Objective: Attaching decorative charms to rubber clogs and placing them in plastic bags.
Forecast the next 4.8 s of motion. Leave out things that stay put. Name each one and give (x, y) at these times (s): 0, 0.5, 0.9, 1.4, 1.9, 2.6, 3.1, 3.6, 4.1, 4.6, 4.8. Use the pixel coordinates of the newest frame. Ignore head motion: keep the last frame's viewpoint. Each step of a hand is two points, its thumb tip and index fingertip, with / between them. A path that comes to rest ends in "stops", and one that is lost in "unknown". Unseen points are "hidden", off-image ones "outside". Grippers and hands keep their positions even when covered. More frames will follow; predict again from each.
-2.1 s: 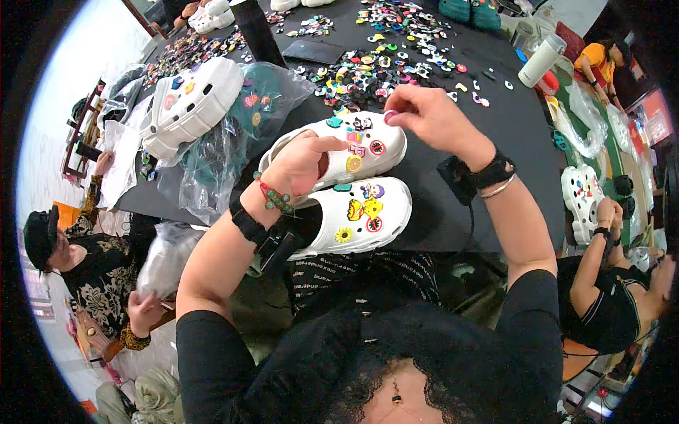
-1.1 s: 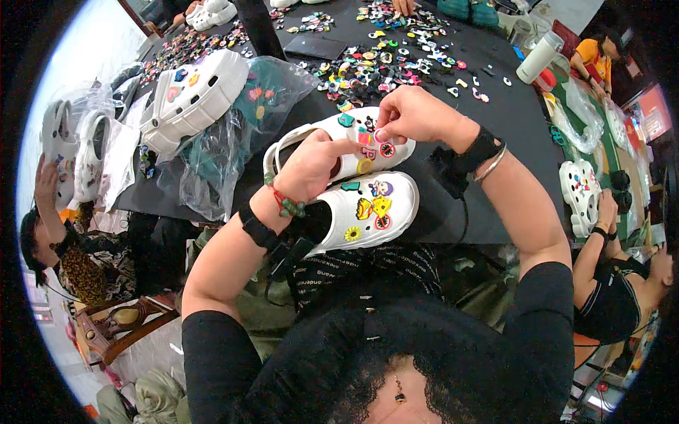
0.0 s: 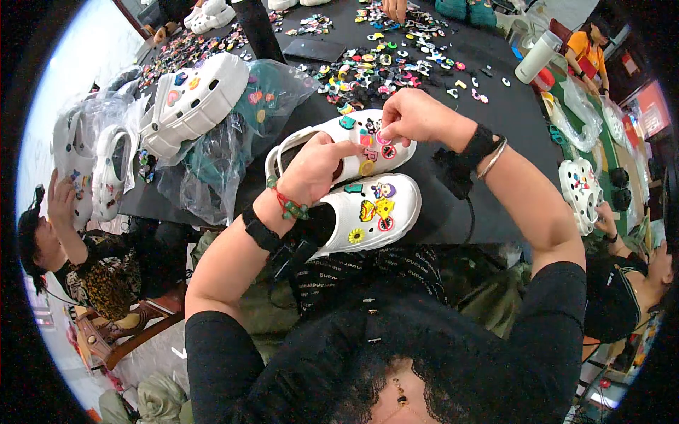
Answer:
round pink charm: (383, 138) (382, 140) (381, 142) (381, 144) (379, 136) (376, 122) stops
pink flower charm: (466, 121) (466, 121) (466, 121) (466, 121) (466, 121) (464, 122) (463, 122) (468, 122) (404, 218) (381, 220) (380, 219)
left hand: (368, 145)/(375, 144) (366, 146)/(374, 141) (366, 153)/(375, 147) (368, 154)/(378, 143) (363, 148)/(373, 135) (292, 183)/(293, 162) (339, 214)/(338, 212) (368, 192)/(372, 185) (367, 187)/(370, 188) (368, 193)/(368, 192) (370, 197)/(373, 190)
right hand: (383, 138)/(389, 131) (383, 142)/(372, 100) (377, 147)/(373, 102) (377, 150)/(367, 102) (375, 137)/(373, 107) (457, 130)/(458, 128) (462, 126)/(466, 116) (468, 120)/(470, 118) (412, 217)/(411, 208) (391, 219)/(397, 211) (393, 217)/(394, 211)

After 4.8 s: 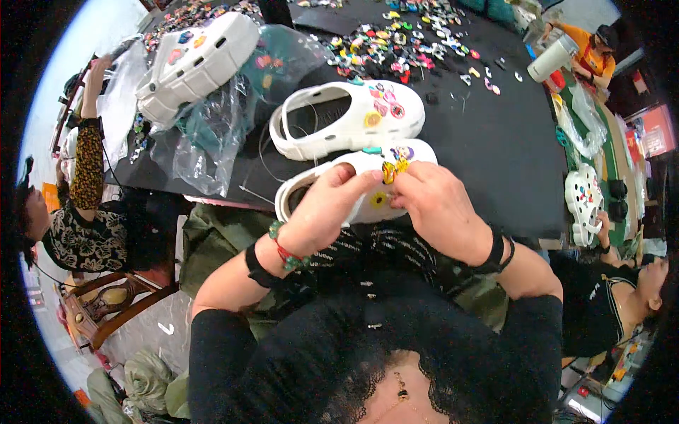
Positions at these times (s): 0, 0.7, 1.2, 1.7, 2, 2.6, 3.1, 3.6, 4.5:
white clog with lemon and letter charms: (348, 118) (348, 118) (348, 118) (348, 118) (348, 118) (348, 118) (330, 120) (358, 119) (548, 110)
white clog with sunflower charm: (361, 183) (357, 187) (358, 185) (357, 187) (357, 191) (368, 184) (359, 192) (375, 214) (545, 143)
left hand: (379, 174)/(381, 167) (385, 191)/(387, 166) (375, 193)/(379, 165) (378, 195)/(381, 164) (376, 202)/(381, 168) (352, 202)/(348, 176) (325, 236)/(333, 207) (335, 243)/(339, 219) (152, 81)/(140, 68)
right hand: (400, 197)/(402, 191) (399, 191)/(390, 128) (392, 189)/(385, 128) (392, 196)/(384, 140) (388, 195)/(380, 147) (430, 150)/(420, 115) (318, 135)/(337, 107) (368, 157)/(366, 153) (565, 132)/(565, 118)

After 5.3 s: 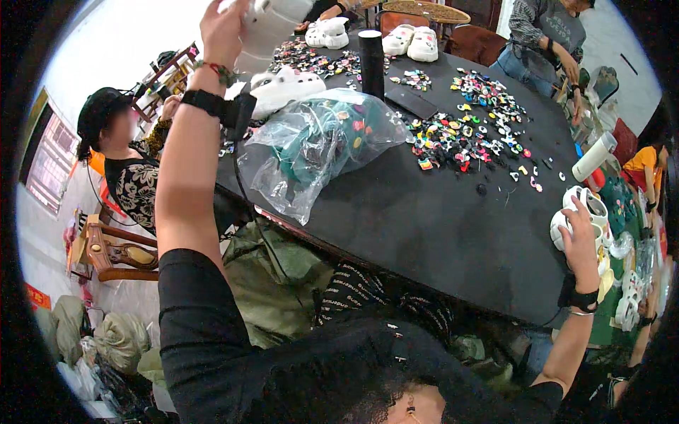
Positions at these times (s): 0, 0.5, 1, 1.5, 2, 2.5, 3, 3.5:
white clog with heart and blue charms: (267, 23) (289, 29) (323, 39) (377, 61) (417, 229) (409, 243) (410, 247) (424, 244)
white clog with number nine charm: (284, 90) (370, 112) (458, 147) (492, 191) (480, 194) (443, 200) (442, 193) (442, 193)
right hand: (565, 230)/(566, 213) (490, 233)/(508, 184) (461, 222)/(502, 152) (544, 202)/(524, 176) (521, 182)/(501, 175) (466, 193)/(464, 186) (472, 227)/(489, 176) (453, 275)/(474, 207)

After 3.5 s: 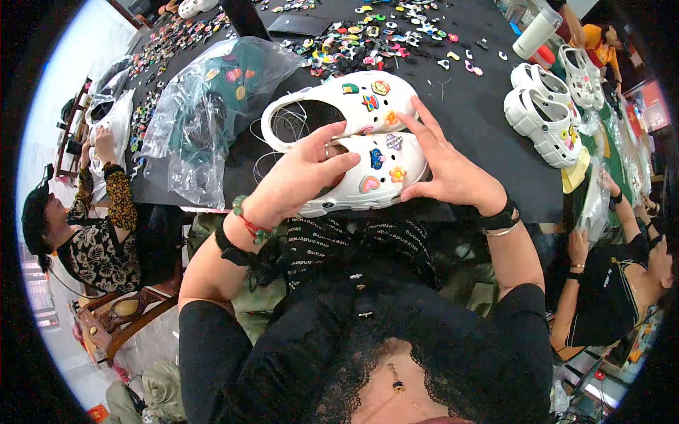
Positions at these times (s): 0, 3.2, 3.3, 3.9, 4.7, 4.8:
left hand: (354, 161)/(347, 135) (359, 90)/(344, 119) (361, 91)/(345, 120) (366, 95)/(354, 114) (346, 92)/(339, 108) (346, 94)/(335, 111)

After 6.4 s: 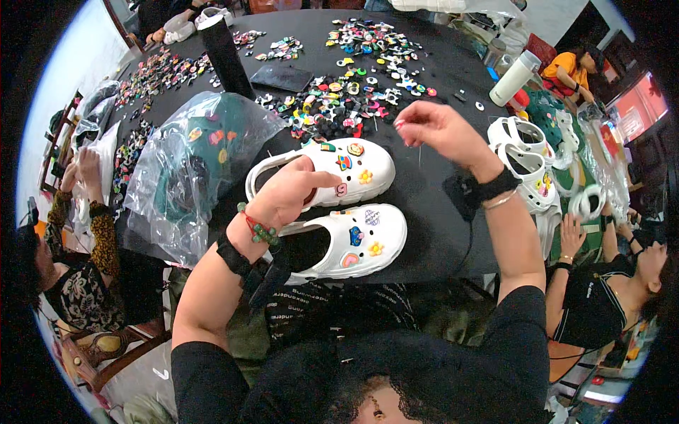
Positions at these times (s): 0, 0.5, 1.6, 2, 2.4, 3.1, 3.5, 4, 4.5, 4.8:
small pink charm: (401, 125) (369, 154) (360, 162) (363, 161) (366, 166) (365, 166) (364, 165) (361, 155) stops
small pink and white charm: (448, 123) (448, 123) (448, 123) (448, 123) (448, 123) (448, 123) (448, 123) (448, 123) (455, 123) (425, 180)
left hand: (348, 174)/(331, 180) (349, 178)/(344, 184) (348, 184)/(354, 174) (349, 186)/(357, 173) (351, 188)/(358, 168) (348, 183)/(356, 171) (346, 181)/(348, 174) (340, 177)/(309, 187) (304, 230)/(297, 207) (332, 255)/(331, 240)
right hand: (405, 131)/(399, 129) (372, 160)/(371, 152) (366, 164)/(368, 157) (369, 165)/(364, 144) (366, 175)/(353, 134) (402, 134)/(394, 116) (467, 128)/(468, 120) (442, 132)/(450, 122) (455, 116)/(456, 114) (431, 167)/(426, 164)

